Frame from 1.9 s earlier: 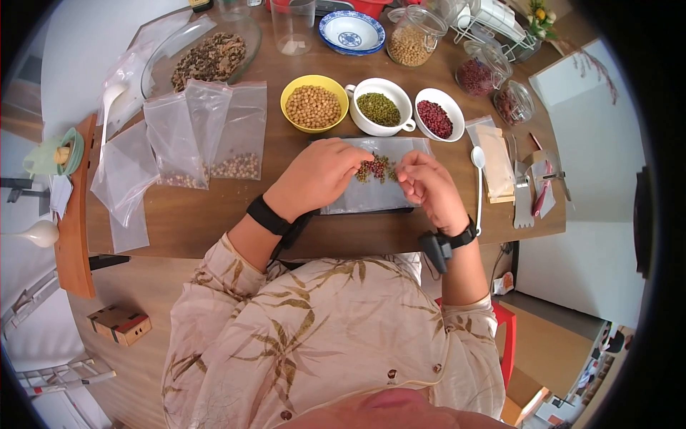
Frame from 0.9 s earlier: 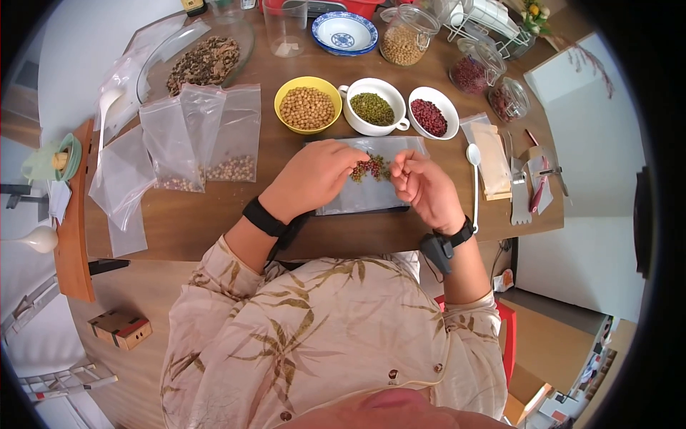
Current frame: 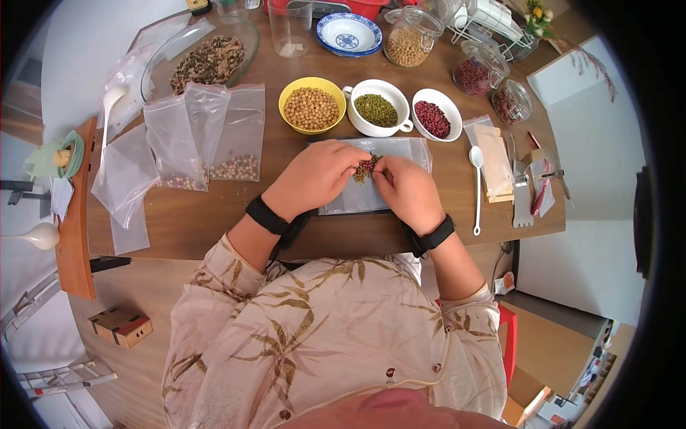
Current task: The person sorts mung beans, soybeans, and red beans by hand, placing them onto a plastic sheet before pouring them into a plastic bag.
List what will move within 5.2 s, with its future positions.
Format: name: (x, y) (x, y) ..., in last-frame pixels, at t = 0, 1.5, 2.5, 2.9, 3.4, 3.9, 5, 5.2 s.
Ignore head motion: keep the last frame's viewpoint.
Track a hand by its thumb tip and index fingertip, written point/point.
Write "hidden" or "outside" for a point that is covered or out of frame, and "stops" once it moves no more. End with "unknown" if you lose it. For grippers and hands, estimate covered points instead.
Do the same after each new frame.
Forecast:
right hand: (378, 174)/(382, 173) (395, 163)/(387, 167) (403, 162)/(395, 163) (382, 177)/(385, 173) (389, 173)/(389, 170) (391, 179)/(391, 173) (378, 173)/(383, 174) (406, 164)/(401, 165)

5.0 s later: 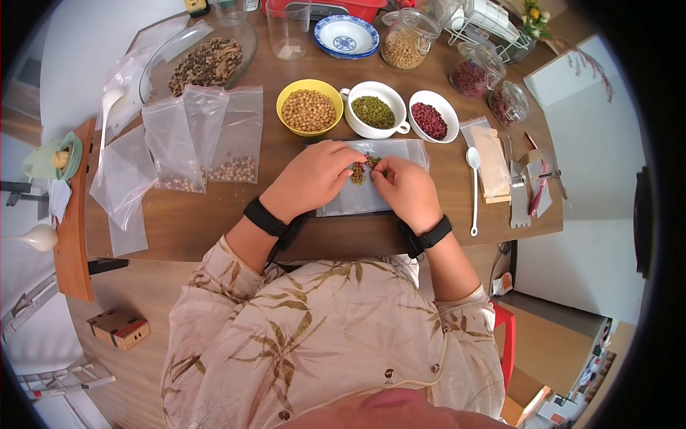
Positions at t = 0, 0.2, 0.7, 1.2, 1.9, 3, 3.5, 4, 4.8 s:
small handful of red beans: hidden (409, 178) (430, 142) hidden hidden hidden hidden hidden hidden
right hand: (376, 174)/(380, 175) (403, 165)/(398, 167) (451, 123)/(428, 114) (430, 136)/(426, 123) (366, 174)/(368, 168) (379, 171)/(378, 166) (401, 155)/(392, 156) (367, 169)/(376, 169) (377, 170)/(376, 163)

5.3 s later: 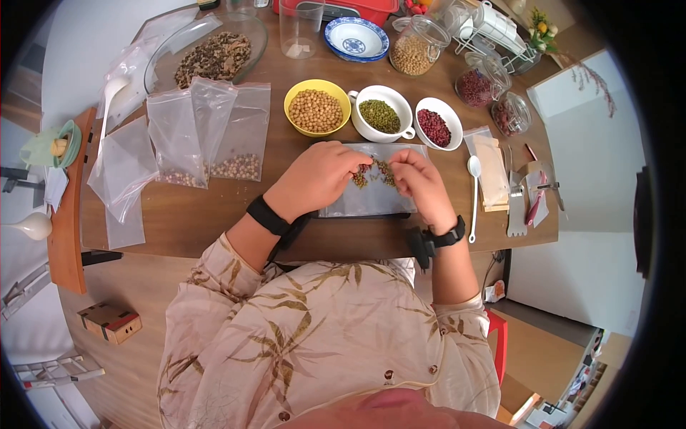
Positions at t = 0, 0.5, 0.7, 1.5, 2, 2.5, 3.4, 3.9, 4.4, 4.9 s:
left hand: (349, 174)/(369, 161) (352, 176)/(372, 165) (349, 174)/(369, 162) (344, 174)/(370, 162) (348, 168)/(368, 152) (349, 165)/(372, 143) (359, 165)/(372, 160) (355, 167)/(365, 160) stops
right hand: (392, 168)/(388, 168) (372, 183)/(371, 175) (369, 182)/(370, 177) (384, 181)/(377, 178) (362, 180)/(362, 174) (365, 176)/(365, 171) (457, 117)/(439, 107) (378, 184)/(374, 176) (365, 185)/(366, 180) (362, 185)/(364, 179)

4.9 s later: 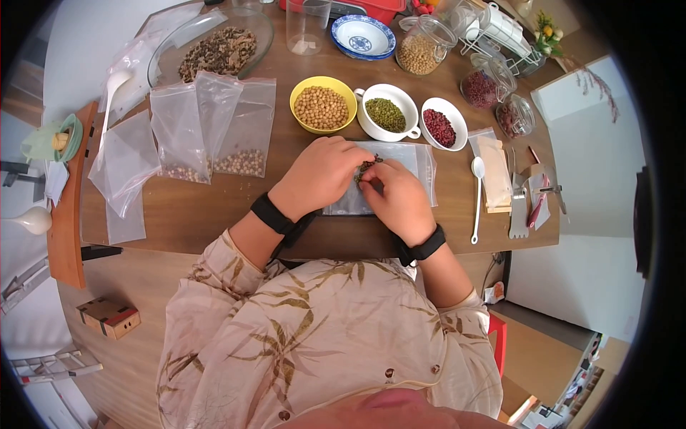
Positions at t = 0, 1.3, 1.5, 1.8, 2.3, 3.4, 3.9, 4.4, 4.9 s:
right hand: (367, 183)/(369, 178) (375, 176)/(375, 170) (374, 177)/(376, 172) (377, 173)/(380, 172) (400, 165)/(392, 160) (380, 182)/(381, 175) (410, 158)/(401, 160) (373, 171)/(370, 162) (407, 157)/(401, 155)

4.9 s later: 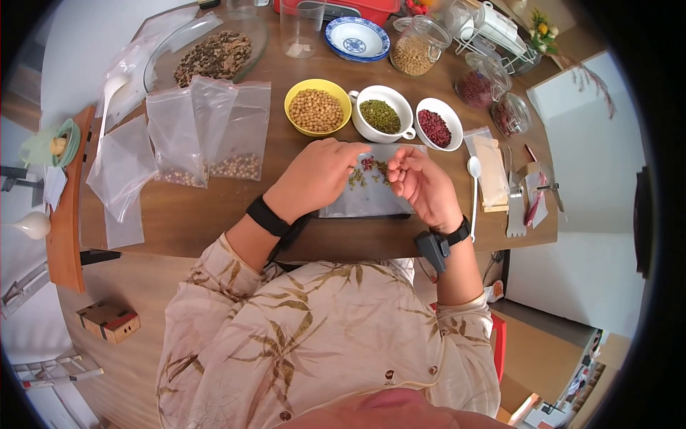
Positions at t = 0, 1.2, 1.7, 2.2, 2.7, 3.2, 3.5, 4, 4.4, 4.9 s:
right hand: (402, 158)/(396, 156) (371, 172)/(375, 169) (373, 166)/(376, 168) (382, 168)/(382, 169) (375, 165)/(380, 164) (374, 165)/(374, 157) (398, 156)/(389, 156) (368, 162)/(371, 157) (368, 169)/(373, 166) (369, 169)/(372, 170)

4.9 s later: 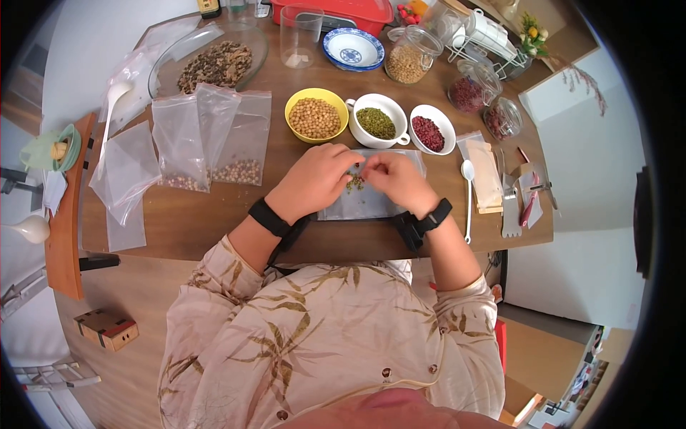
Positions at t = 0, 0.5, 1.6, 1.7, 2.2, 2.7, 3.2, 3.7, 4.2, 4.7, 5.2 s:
left hand: (347, 178)/(361, 160) (348, 179)/(361, 161) (347, 179)/(361, 161) (347, 179)/(361, 162) (348, 178)/(359, 164) (347, 178)/(361, 161) (346, 176)/(361, 139) (346, 176)/(363, 146) stops
right hand: (366, 173)/(368, 174) (367, 183)/(367, 176) (368, 179)/(370, 176) (370, 176)/(370, 175) (464, 119)/(445, 108) (438, 132)/(427, 116) (365, 169)/(361, 162) (364, 170)/(367, 164) (387, 169)/(382, 165) (364, 180)/(363, 174) (360, 184)/(361, 179)

